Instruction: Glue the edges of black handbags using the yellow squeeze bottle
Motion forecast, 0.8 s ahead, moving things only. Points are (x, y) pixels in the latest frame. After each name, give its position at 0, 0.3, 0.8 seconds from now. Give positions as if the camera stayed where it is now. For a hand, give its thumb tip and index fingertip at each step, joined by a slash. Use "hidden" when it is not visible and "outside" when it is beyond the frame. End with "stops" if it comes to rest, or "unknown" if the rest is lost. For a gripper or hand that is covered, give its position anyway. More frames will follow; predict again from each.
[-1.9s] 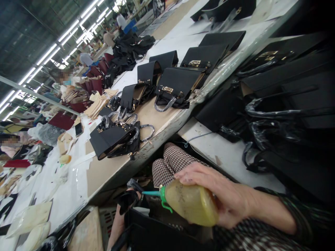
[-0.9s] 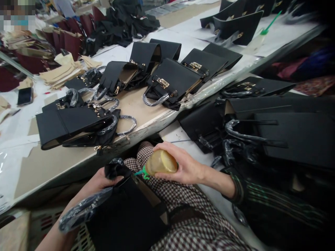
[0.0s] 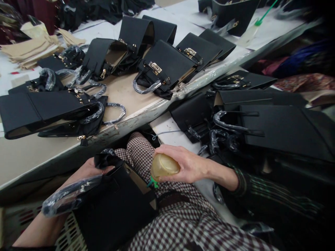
yellow squeeze bottle with green nozzle: (164, 167) (165, 170) (173, 157)
black handbag with wrapped handles: (115, 206) (113, 209) (107, 204)
left hand: (116, 168)/(113, 166) (117, 168)/(116, 164) (98, 197)/(93, 191)
right hand: (158, 183)/(153, 159) (159, 183)/(154, 164) (169, 159)/(167, 151)

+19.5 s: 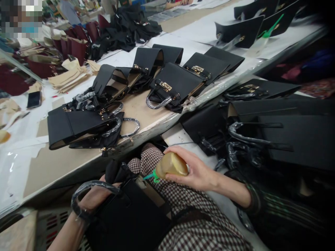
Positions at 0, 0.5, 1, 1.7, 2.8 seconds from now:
yellow squeeze bottle with green nozzle: (171, 166) (169, 167) (170, 166) (178, 177) (178, 180)
black handbag with wrapped handles: (128, 216) (129, 218) (130, 220) (132, 222) hidden
left hand: (125, 181)/(124, 169) (126, 185)/(127, 177) (127, 185)/(129, 176) (130, 185)/(129, 173) unknown
right hand: (165, 178)/(165, 154) (162, 178)/(161, 156) (164, 179)/(164, 154) (171, 188)/(169, 168) (172, 192)/(170, 171)

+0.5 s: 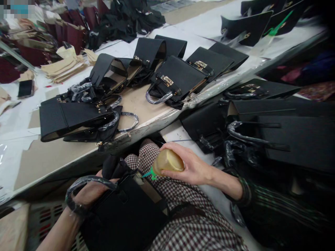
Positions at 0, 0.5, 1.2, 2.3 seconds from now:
yellow squeeze bottle with green nozzle: (167, 162) (168, 162) (176, 173) (176, 177)
right hand: (160, 174)/(160, 152) (162, 175)/(163, 150) (169, 184)/(167, 164) (169, 188)/(168, 167)

